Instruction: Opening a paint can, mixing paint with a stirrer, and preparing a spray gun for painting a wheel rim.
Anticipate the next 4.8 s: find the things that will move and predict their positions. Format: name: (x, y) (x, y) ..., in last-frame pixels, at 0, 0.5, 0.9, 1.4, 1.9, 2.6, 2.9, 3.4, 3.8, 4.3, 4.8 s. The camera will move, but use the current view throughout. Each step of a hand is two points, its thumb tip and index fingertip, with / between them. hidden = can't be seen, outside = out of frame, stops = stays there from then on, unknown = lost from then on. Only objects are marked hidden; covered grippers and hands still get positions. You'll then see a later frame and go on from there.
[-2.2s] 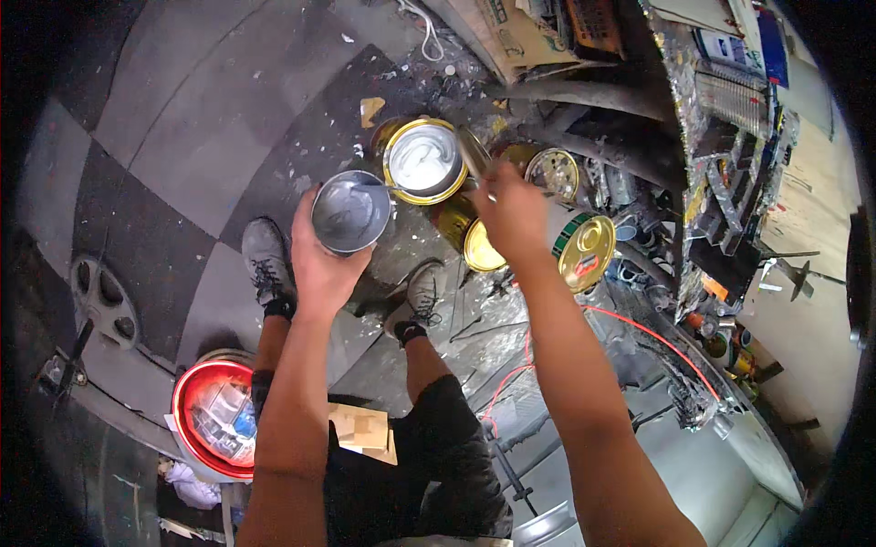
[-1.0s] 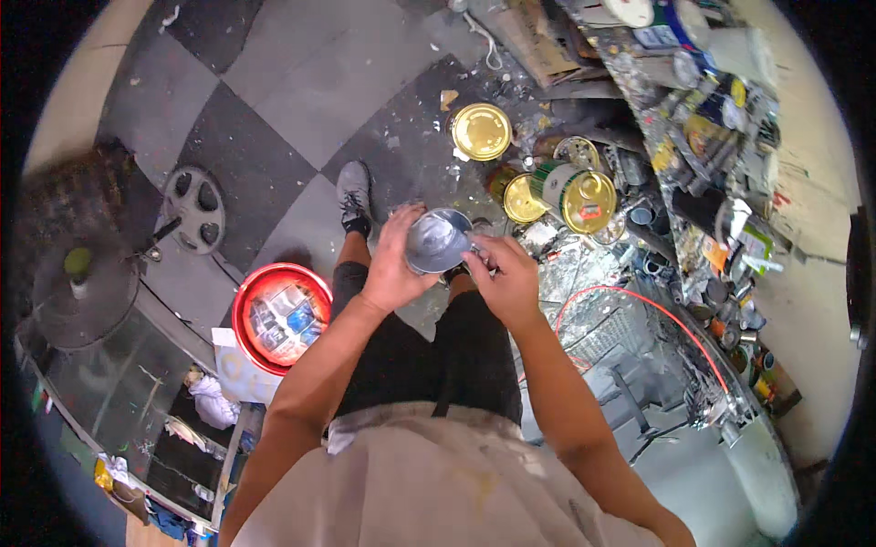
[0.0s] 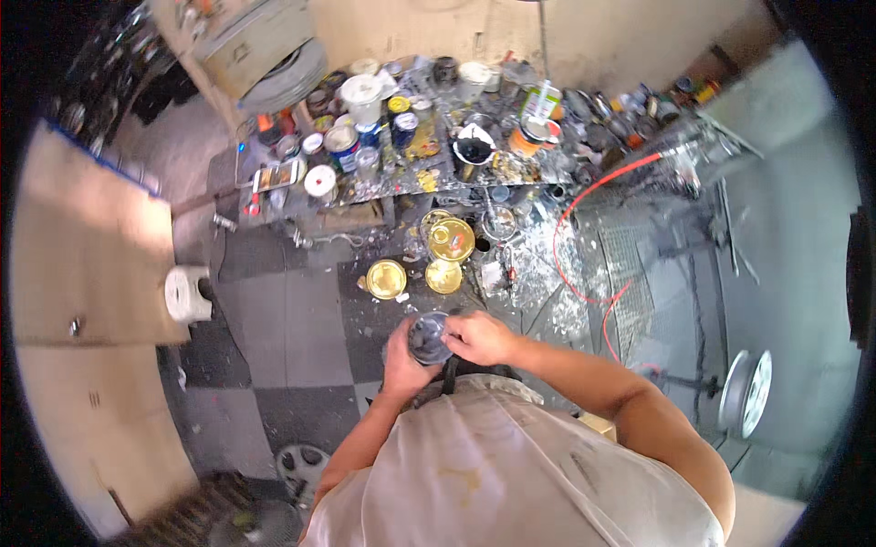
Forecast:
grey plastic mixing cup: (431, 338) (464, 377) (551, 379) (606, 360) (588, 272) (591, 189) (582, 158) (566, 152) (557, 163) (562, 166) (558, 175)
metal stirrer strip: (441, 335) (462, 370) (523, 370) (568, 357) (571, 297) (573, 231) (550, 195) hidden hidden hidden hidden
left hand: (438, 357)/(411, 318) (442, 393)/(442, 344) (496, 389)/(495, 339) (540, 374)/(543, 328) (538, 311)/(549, 265) (546, 240)/(550, 200) (539, 199)/(531, 166) (520, 174)/(507, 143) (513, 164)/(494, 134) (520, 168)/(490, 143) (520, 352)/(527, 351)
right hand: (447, 338)/(456, 333) (470, 362)/(478, 363) (533, 370)/(538, 368) (574, 359)/(578, 362) (577, 300)/(580, 303) (575, 240)/(584, 246) (562, 345)/(574, 351) (613, 381)/(596, 371) (641, 394)/(628, 378) (550, 438)/(535, 440) (535, 382)/(519, 387)

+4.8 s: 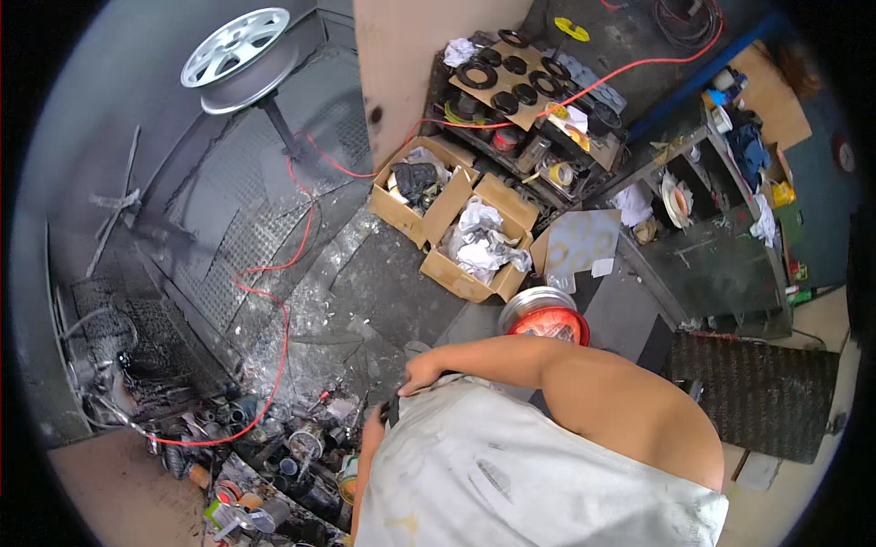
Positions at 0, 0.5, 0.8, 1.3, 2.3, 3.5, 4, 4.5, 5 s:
white paper paint strainer: (574, 119) (574, 119) (574, 119) (574, 119) (585, 126) (540, 156) (317, 319) (270, 387) (338, 448)
left hand: (391, 420)/(383, 406) (326, 422)/(317, 414) (335, 389)/(329, 380) (322, 323)/(317, 315) (391, 354)/(380, 348) (415, 345)/(411, 342) (340, 329)/(323, 314) (280, 378)/(277, 378) (345, 442)/(347, 443)
right hand: (404, 396)/(417, 387) (432, 364)/(425, 358) (431, 341)/(428, 339) (448, 281)/(453, 273) (586, 134)/(588, 137) (559, 173)/(561, 172) (350, 308)/(344, 309) (274, 286)/(276, 282) (244, 428)/(229, 426)

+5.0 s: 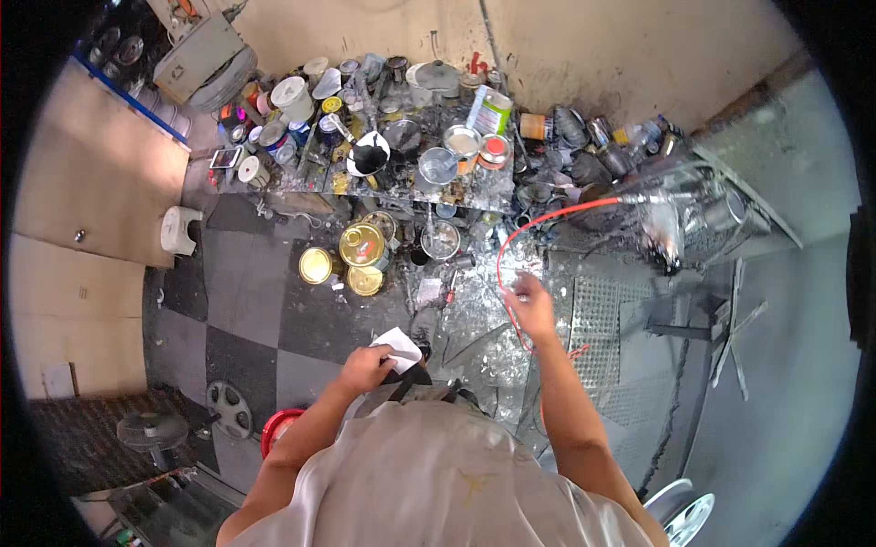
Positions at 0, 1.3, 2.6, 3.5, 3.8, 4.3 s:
grey plastic mixing cup: (438, 165) (512, 206) (788, 228) (775, 218) (775, 217) (785, 218)
metal stirrer strip: hidden (523, 213) (785, 234) (781, 205) (783, 203) hidden
white paper paint strainer: (397, 349) (376, 282) (748, 196) (744, 196) stops
left hand: (394, 362)/(392, 356) (372, 305)/(371, 298) (738, 198)/(738, 194) (729, 208)/(732, 199) (728, 201)/(738, 187) (494, 230)/(492, 218)
right hand: (503, 295)/(522, 273) (492, 231)/(535, 206) (767, 243)/(792, 219) (762, 238)/(784, 207) (765, 237)/(786, 204) (774, 233)/(798, 205)

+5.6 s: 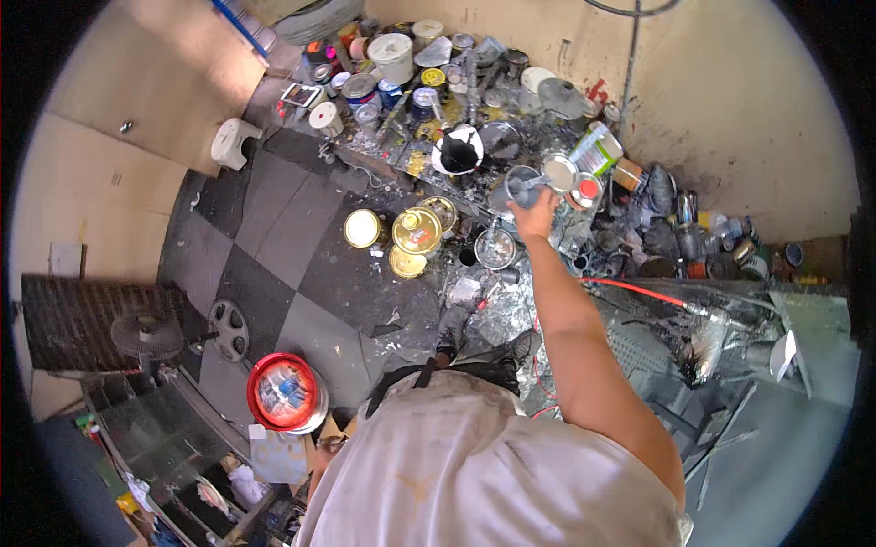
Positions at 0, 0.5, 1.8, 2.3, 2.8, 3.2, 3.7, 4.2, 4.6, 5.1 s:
grey plastic mixing cup: (524, 186) (510, 192) (536, 250) (519, 215) (513, 195) stops
metal stirrer strip: (535, 182) hidden (576, 240) (544, 211) hidden hidden hidden hidden hidden hidden
white paper paint strainer: (783, 354) (783, 354) (783, 354) (783, 354) (783, 354) (783, 354) (783, 354) (778, 348) (776, 383) (698, 361)
spray gun with metal cup: (750, 349) (750, 349) (750, 349) (750, 349) (750, 349) (750, 349) (741, 342) (739, 332) (733, 378) (621, 355)
red air hose: (623, 286) (623, 286) (623, 286) (623, 286) (623, 286) (623, 286) (623, 286) (606, 310) (622, 433) (561, 364)
left hand: (336, 439)/(336, 437) (368, 365)/(364, 355) (482, 266)/(485, 259) (371, 375)/(365, 372) (403, 356)/(397, 350) (596, 326)/(603, 311) (523, 348)/(522, 337) (509, 348)/(506, 339) (664, 383)/(691, 358) (641, 348)/(644, 339)
right hand: (509, 204)/(536, 187) (517, 204)/(529, 187) (585, 259)/(586, 252) (543, 222)/(543, 221) (526, 280)/(530, 282) (620, 384)/(617, 382) (731, 309)/(732, 324) (719, 317)/(729, 319) (711, 376)/(732, 366) (598, 368)/(607, 350)

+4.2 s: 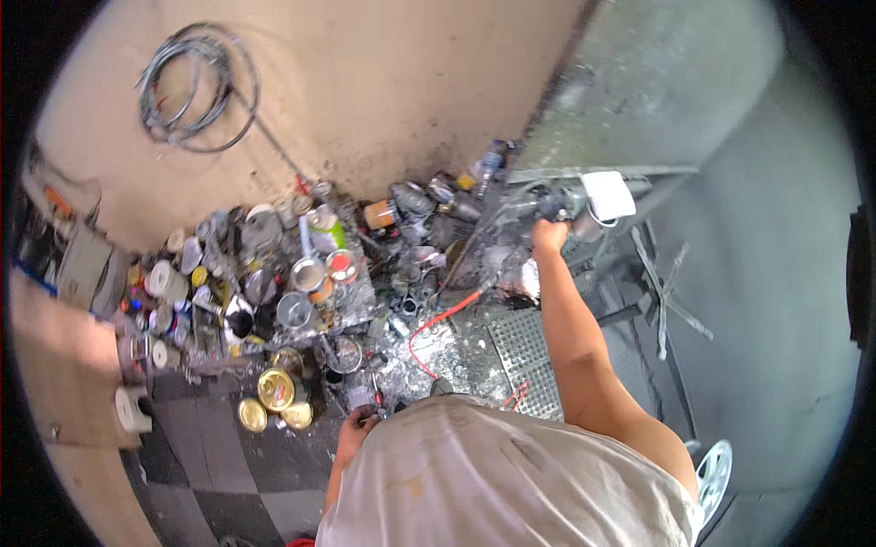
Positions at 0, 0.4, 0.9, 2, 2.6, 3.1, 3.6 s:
white paper paint strainer: (608, 194) (609, 227) (444, 318) (298, 305) stops
spray gun with metal cup: (572, 222) (581, 265) (454, 350) (437, 440) (473, 514) (601, 516) (637, 529)
red air hose: (424, 327) (504, 404) (430, 392) (509, 440) (521, 475) outside outside
left hand: (375, 414)/(373, 409) (470, 348)/(475, 309) (417, 344)/(416, 336) (405, 438)/(405, 439) (441, 505)/(434, 508) outside/(545, 537) outside/(574, 545)
right hand: (541, 232)/(553, 223) (551, 288)/(568, 258) (446, 375)/(446, 355) (414, 466)/(424, 449) (451, 531)/(455, 518) (563, 529)/(565, 519) (602, 545)/(596, 543)

